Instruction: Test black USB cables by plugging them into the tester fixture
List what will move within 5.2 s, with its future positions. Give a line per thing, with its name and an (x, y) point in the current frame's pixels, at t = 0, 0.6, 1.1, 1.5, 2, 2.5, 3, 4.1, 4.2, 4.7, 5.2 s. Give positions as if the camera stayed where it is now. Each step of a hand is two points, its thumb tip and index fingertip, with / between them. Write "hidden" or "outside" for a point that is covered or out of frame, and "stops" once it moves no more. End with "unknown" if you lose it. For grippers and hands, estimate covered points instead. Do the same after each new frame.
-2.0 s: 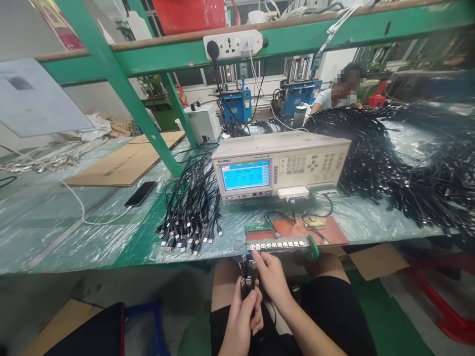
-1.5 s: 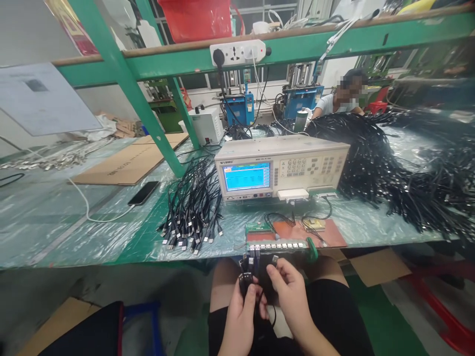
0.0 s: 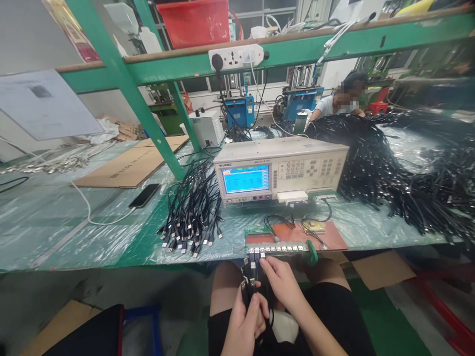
bundle of black USB cables: (249, 285) (249, 287) (234, 282) (248, 278) (249, 282) (262, 286) (257, 290) (253, 289) (252, 289) (251, 291) (248, 287)
black USB cable: hidden hidden hidden hidden hidden hidden hidden hidden hidden (277, 278) (290, 261)
left hand: (254, 292)/(258, 285) (257, 292)/(259, 296) (243, 279)/(248, 287) (255, 281)/(261, 286) (258, 281)/(263, 285) (265, 288)/(270, 304) (261, 285)/(269, 297) (258, 288)/(263, 293) (257, 289)/(261, 291) (257, 287)/(263, 288) (255, 284)/(262, 297)
right hand: (261, 259)/(271, 276) (264, 258)/(273, 277) (273, 260)/(274, 279) (268, 255)/(272, 274) (278, 264)/(278, 280) (273, 254)/(279, 271) (280, 268)/(283, 282) (280, 257)/(280, 276) (279, 256)/(280, 275) (276, 278)/(268, 285) (289, 257)/(284, 279)

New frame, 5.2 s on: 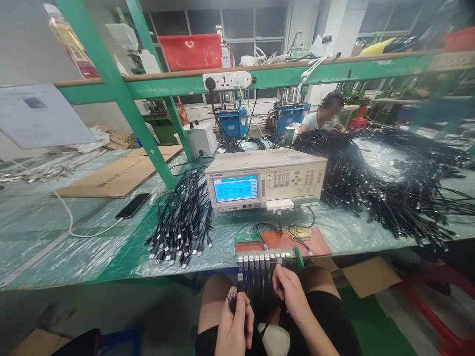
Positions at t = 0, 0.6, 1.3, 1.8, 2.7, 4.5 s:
bundle of black USB cables: (237, 297) (251, 294) (244, 295) (253, 288) (262, 288) (267, 289)
left hand: (244, 293)/(250, 307) (256, 290)/(264, 299) (253, 291)/(264, 303) (257, 294)/(267, 309) (260, 298)/(275, 312) unknown
right hand: (277, 265)/(273, 288) (273, 259)/(275, 284) (279, 268)/(285, 286) (279, 262)/(283, 281) (287, 266)/(287, 286) (290, 270)/(297, 287)

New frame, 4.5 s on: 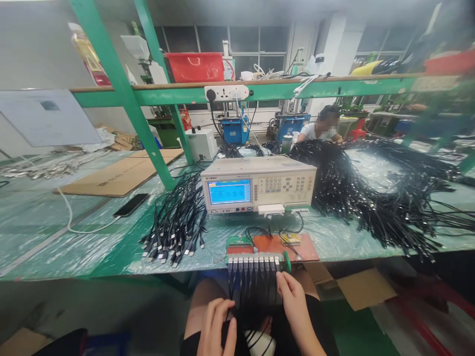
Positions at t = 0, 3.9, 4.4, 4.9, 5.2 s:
bundle of black USB cables: (254, 292) hidden outside outside (269, 329)

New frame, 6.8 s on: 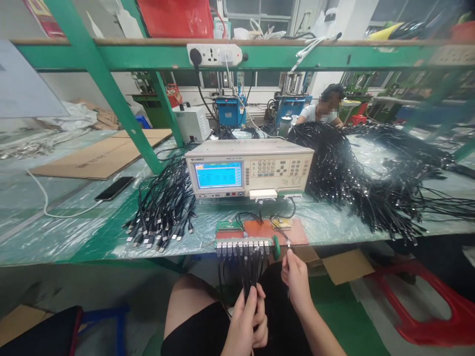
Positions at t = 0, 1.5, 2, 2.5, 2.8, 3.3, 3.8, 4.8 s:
bundle of black USB cables: (249, 277) hidden hidden (244, 289) (256, 283) (251, 295) (260, 297) (247, 279)
black USB cable: (289, 254) (287, 253) (288, 252) (288, 253) (289, 254) (289, 255) (287, 258) (283, 263)
right hand: (290, 250)/(286, 267) (288, 250)/(284, 266) (288, 247)/(287, 264) (288, 246)/(283, 257) stops

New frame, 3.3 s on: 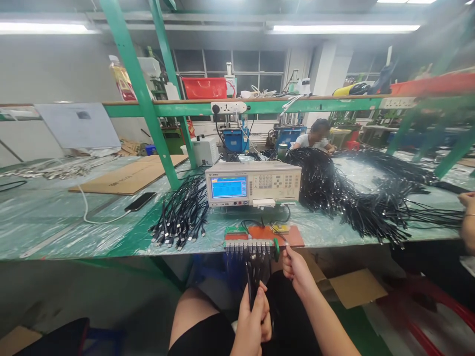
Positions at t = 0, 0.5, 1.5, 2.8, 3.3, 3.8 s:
bundle of black USB cables: (255, 275) (262, 278) (252, 267) (257, 266) stops
left hand: (259, 286)/(266, 290) (267, 287)/(272, 297) (257, 272)/(263, 279) (266, 270)/(266, 273) (265, 268)/(266, 278) (268, 270)/(270, 278)

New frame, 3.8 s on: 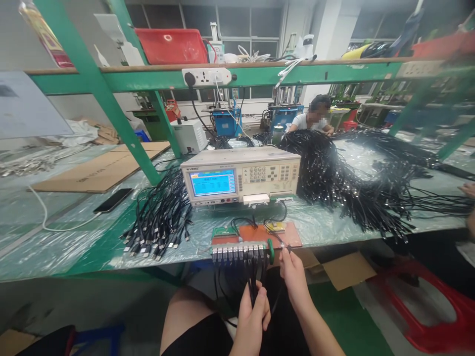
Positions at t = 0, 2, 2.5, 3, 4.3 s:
left hand: (262, 286)/(263, 291) (272, 284)/(276, 284) (263, 280)/(268, 284) (265, 281)/(261, 271) (271, 285)/(270, 281)
right hand: (284, 248)/(281, 261) (284, 263)/(279, 266) (285, 253)/(282, 265) (284, 250)/(280, 262) (269, 271)/(271, 268)

